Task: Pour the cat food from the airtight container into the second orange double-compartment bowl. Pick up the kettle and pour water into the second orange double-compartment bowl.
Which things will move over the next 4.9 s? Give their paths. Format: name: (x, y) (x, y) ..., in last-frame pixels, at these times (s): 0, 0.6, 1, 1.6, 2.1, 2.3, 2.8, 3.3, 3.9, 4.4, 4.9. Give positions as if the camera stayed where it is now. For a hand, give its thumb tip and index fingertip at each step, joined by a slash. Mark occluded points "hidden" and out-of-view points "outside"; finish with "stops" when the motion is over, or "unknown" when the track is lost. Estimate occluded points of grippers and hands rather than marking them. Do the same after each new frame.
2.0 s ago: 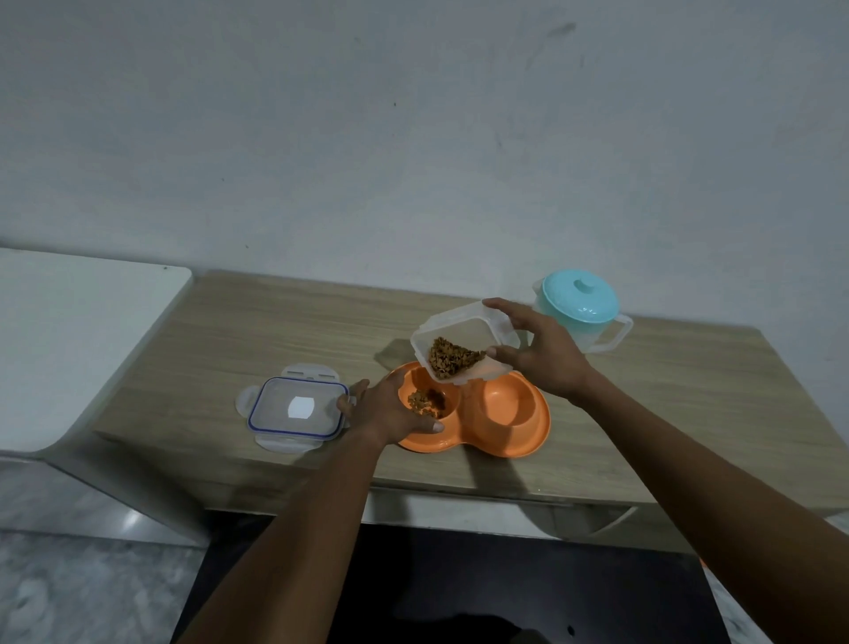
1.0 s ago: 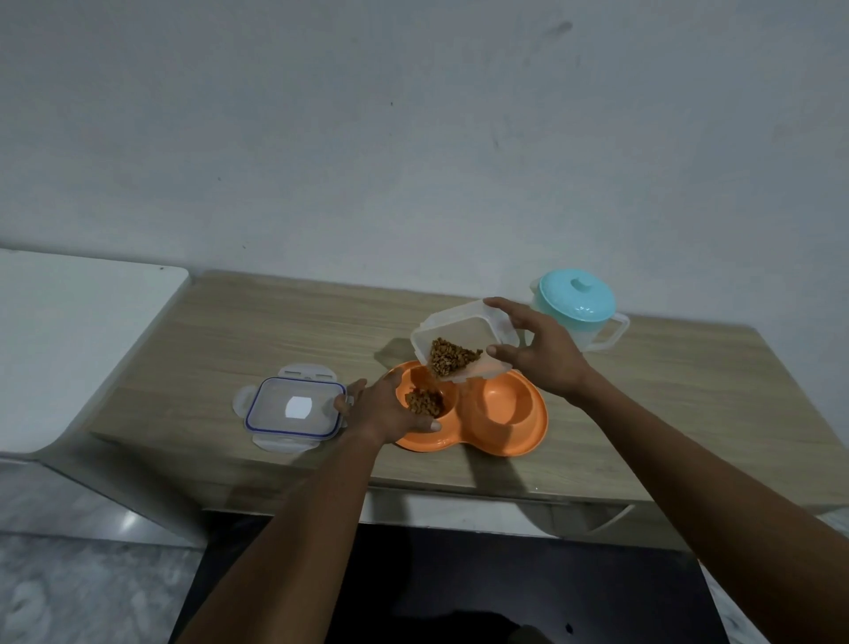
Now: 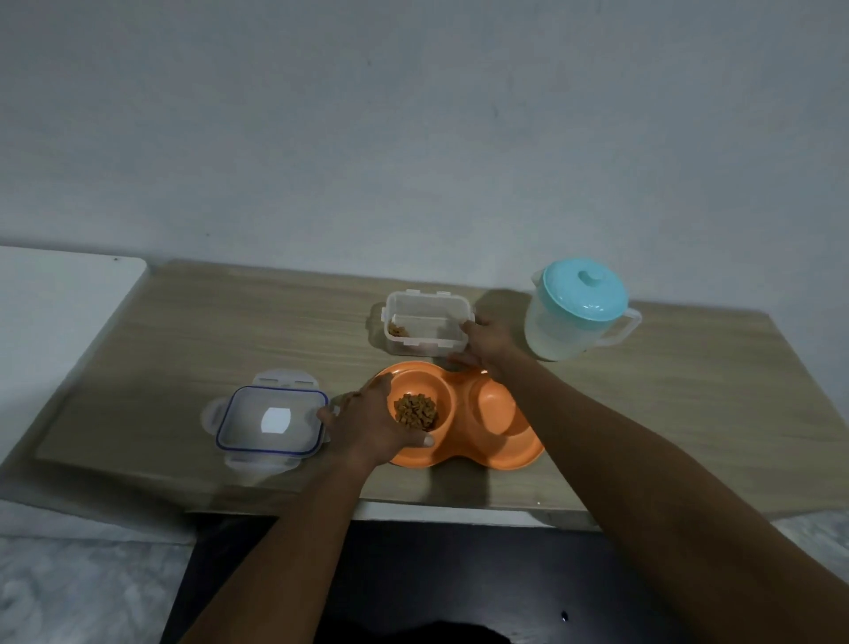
plastic pitcher with turquoise lid: (576, 309) (576, 309) (574, 310) (610, 320) (653, 361) (658, 373) (662, 381) (669, 382) (675, 379) stops
left hand: (438, 438)/(397, 376) (479, 447)/(430, 363) (518, 442)/(471, 361) stops
right hand: (459, 323)/(456, 322) (627, 309)/(638, 294) (628, 284)/(613, 312) (656, 291)/(650, 310) (680, 329)/(736, 353) (674, 339)/(738, 362) (670, 347)/(733, 368) (678, 348)/(740, 371) (689, 345)/(741, 368) (688, 345)/(751, 367) (687, 340)/(754, 359)

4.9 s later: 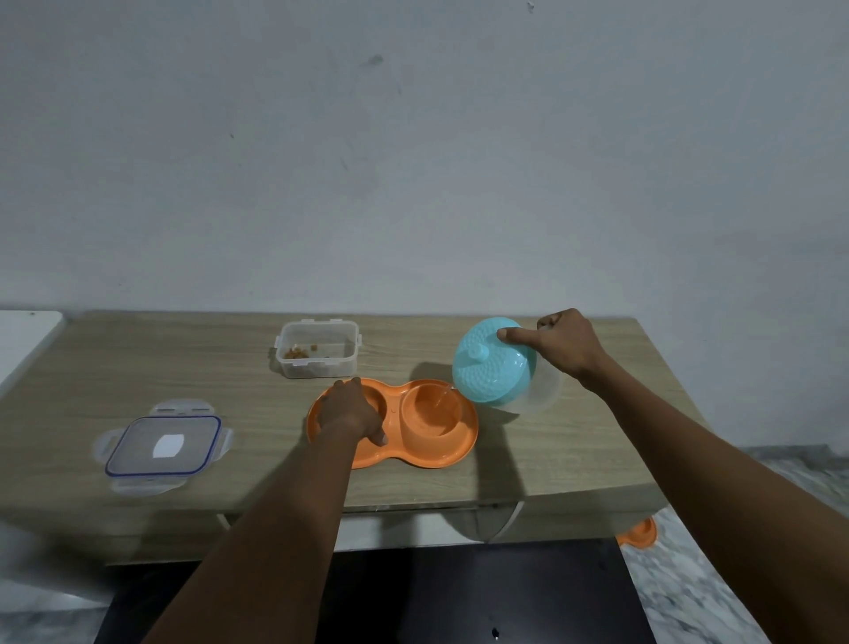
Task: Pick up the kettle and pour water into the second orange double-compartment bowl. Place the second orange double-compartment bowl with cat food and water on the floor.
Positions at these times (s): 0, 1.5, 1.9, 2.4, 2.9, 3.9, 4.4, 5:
orange double-compartment pet bowl: (394, 422) (394, 422) (394, 422) (394, 422) (394, 422) (601, 408) (833, 406) outside
plastic pitcher with turquoise lid: (501, 365) (483, 356) (454, 331) (444, 328) stops
left hand: (386, 444)/(353, 381) (387, 442)/(352, 377) (387, 442)/(352, 379) (390, 441)/(353, 377) (333, 411)/(331, 412) (568, 401)/(544, 388) (826, 396)/(784, 374) outside
right hand: (500, 335)/(548, 345) (497, 329)/(545, 348) (474, 302)/(497, 331) (491, 312)/(492, 332) (461, 415)/(459, 429) (704, 402)/(692, 403) outside outside

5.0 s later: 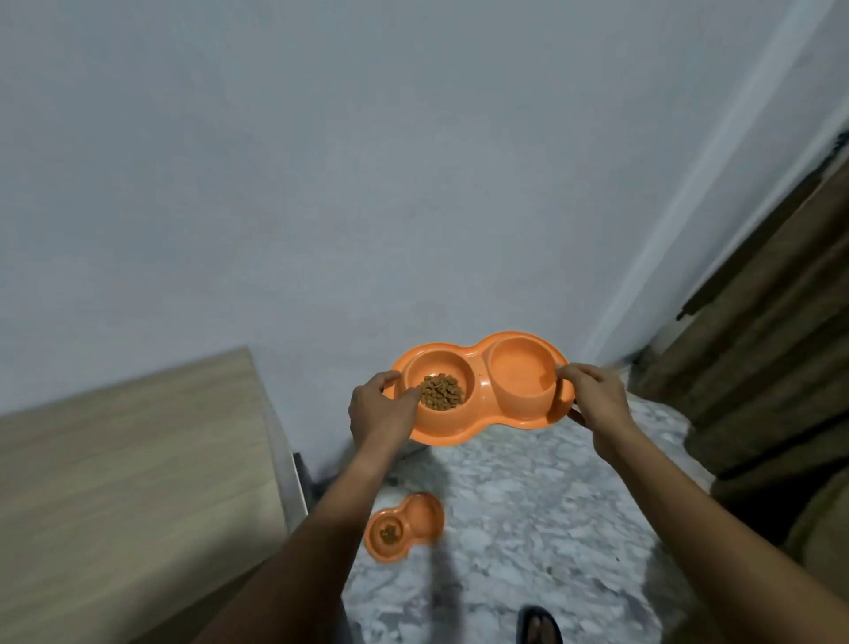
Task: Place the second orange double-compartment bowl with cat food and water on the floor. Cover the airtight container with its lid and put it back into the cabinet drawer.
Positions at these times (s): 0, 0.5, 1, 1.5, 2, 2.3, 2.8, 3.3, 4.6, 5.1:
orange double-compartment pet bowl: (479, 388) (493, 423) (484, 483) (477, 490) (476, 492) (476, 492) (476, 492) (476, 492) hidden hidden
left hand: (416, 383)/(400, 368) (467, 428)/(452, 420) (461, 491)/(454, 487) (456, 497)/(450, 493) (464, 483)/(454, 475) (472, 466)/(462, 454) (421, 447)/(417, 418) (254, 532)/(261, 491) outside outside
right hand: (559, 369)/(555, 368) (538, 404)/(535, 398) (514, 467)/(511, 462) (504, 474)/(500, 472) (500, 471)/(506, 464) (494, 452)/(497, 442) (477, 440)/(483, 420) (348, 475)/(358, 439) outside outside

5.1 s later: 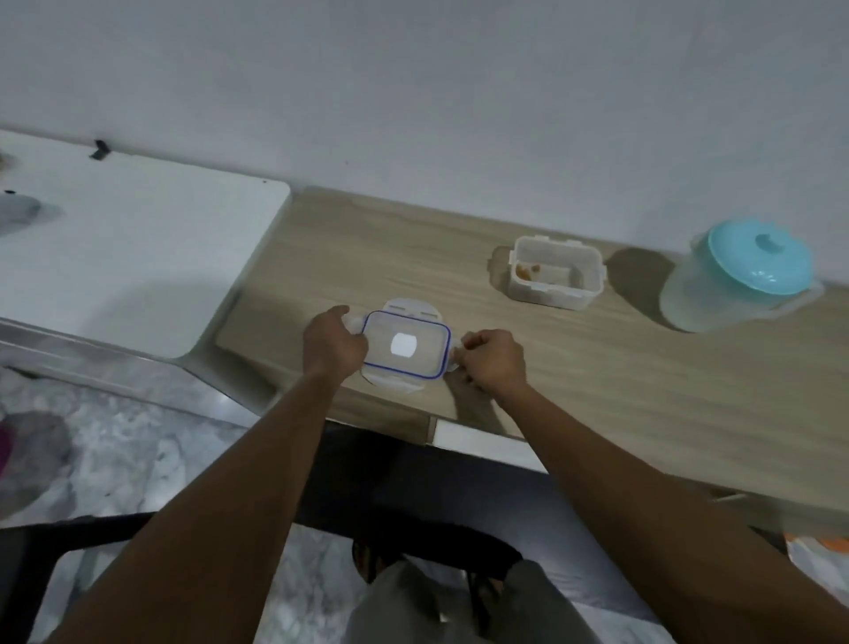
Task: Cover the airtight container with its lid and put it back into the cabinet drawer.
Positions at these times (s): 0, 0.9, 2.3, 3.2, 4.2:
clear plastic food container: (556, 272) (556, 272) (547, 281) (549, 283) (558, 383)
clear lid with blue rim: (405, 344) (578, 240) (567, 254) (571, 254) (581, 396)
left hand: (362, 335)/(344, 309) (523, 236)/(519, 234) (538, 261)/(517, 222) (546, 297)/(529, 248) (547, 434)/(521, 379)
right hand: (455, 353)/(457, 357) (621, 265)/(625, 261) (578, 287)/(605, 245) (559, 301)/(591, 254) (577, 440)/(616, 388)

